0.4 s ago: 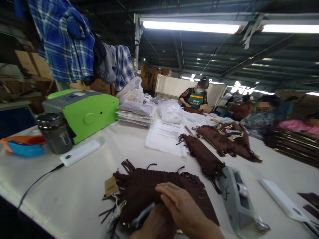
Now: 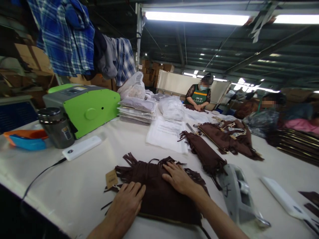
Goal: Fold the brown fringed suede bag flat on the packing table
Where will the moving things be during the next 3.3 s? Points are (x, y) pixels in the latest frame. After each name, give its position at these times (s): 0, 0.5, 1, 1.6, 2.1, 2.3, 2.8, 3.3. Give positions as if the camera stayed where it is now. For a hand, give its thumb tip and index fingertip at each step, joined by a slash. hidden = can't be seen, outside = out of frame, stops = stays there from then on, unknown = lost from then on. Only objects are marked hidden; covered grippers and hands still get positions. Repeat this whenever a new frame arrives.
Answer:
brown fringed suede bag: (159, 193) (163, 187) (168, 177) (170, 166) (177, 181) (175, 149) (167, 192) (172, 193)
left hand: (136, 198)/(145, 187) (154, 172)/(158, 167) (141, 169)/(151, 160) (149, 161)/(150, 163) (146, 150)/(148, 149) (150, 144)/(154, 145) (136, 216)/(142, 208) outside/(155, 237)
right hand: (165, 173)/(165, 162) (157, 189)/(154, 172) (175, 189)/(176, 168) (193, 182)/(186, 181) (213, 173)/(210, 175) (204, 161)/(192, 157) (178, 220)/(171, 196) (158, 199)/(149, 183)

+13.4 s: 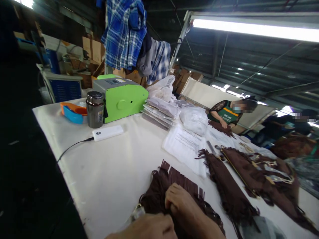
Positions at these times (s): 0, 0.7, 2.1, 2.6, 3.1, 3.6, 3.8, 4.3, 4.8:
brown fringed suede bag: (174, 204) (184, 217) (185, 215) (180, 213) (174, 199) (177, 202) (176, 201) (179, 197) (177, 191)
left hand: (163, 233)/(169, 236) (155, 225)/(161, 224) (163, 212)/(171, 186) (171, 189)/(177, 184) (156, 171)/(159, 170) (153, 160)/(152, 164) (158, 154)/(156, 155) (173, 162)/(168, 160) (179, 175)/(181, 173)
right hand: (166, 202)/(166, 208) (157, 207)/(155, 201) outside/(213, 222) outside/(204, 216) (163, 175)/(160, 161) (170, 183)/(168, 183) (165, 186)/(165, 175) (202, 185)/(197, 183) (179, 179)/(182, 172)

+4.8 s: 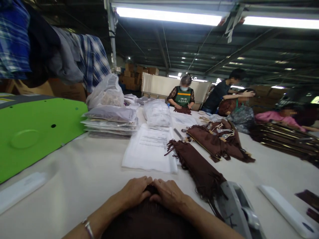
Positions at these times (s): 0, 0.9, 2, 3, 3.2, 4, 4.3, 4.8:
brown fringed suede bag: (150, 218) outside outside outside outside outside outside outside
left hand: (148, 194)/(151, 188) outside/(117, 238) unknown
right hand: (149, 200)/(152, 186) outside (132, 200)/(131, 202) (172, 221)/(170, 201) (177, 229)/(169, 212) (187, 228)/(173, 213) outside outside

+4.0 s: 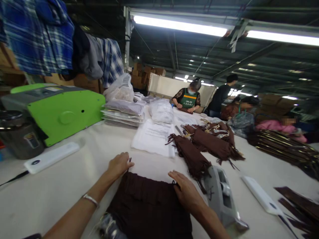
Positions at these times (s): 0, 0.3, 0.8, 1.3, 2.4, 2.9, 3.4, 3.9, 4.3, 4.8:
brown fringed suede bag: (150, 207) (147, 209) (150, 211) (145, 219) (151, 220) (151, 215) (151, 207) (148, 206) (147, 203) (148, 202)
left hand: (131, 161)/(127, 159) (131, 161)/(127, 162) (128, 194)/(130, 200) outside outside (128, 188)/(128, 187) (120, 182)/(119, 170) (115, 181)/(118, 179) (113, 182)/(115, 185) (113, 187)/(116, 189)
right hand: (176, 186)/(167, 178) (173, 195)/(168, 195) (173, 228)/(166, 219) (115, 209)/(116, 188) outside outside (151, 237)/(147, 225) (180, 204)/(182, 184) (150, 198)/(147, 183) (126, 188)/(123, 181)

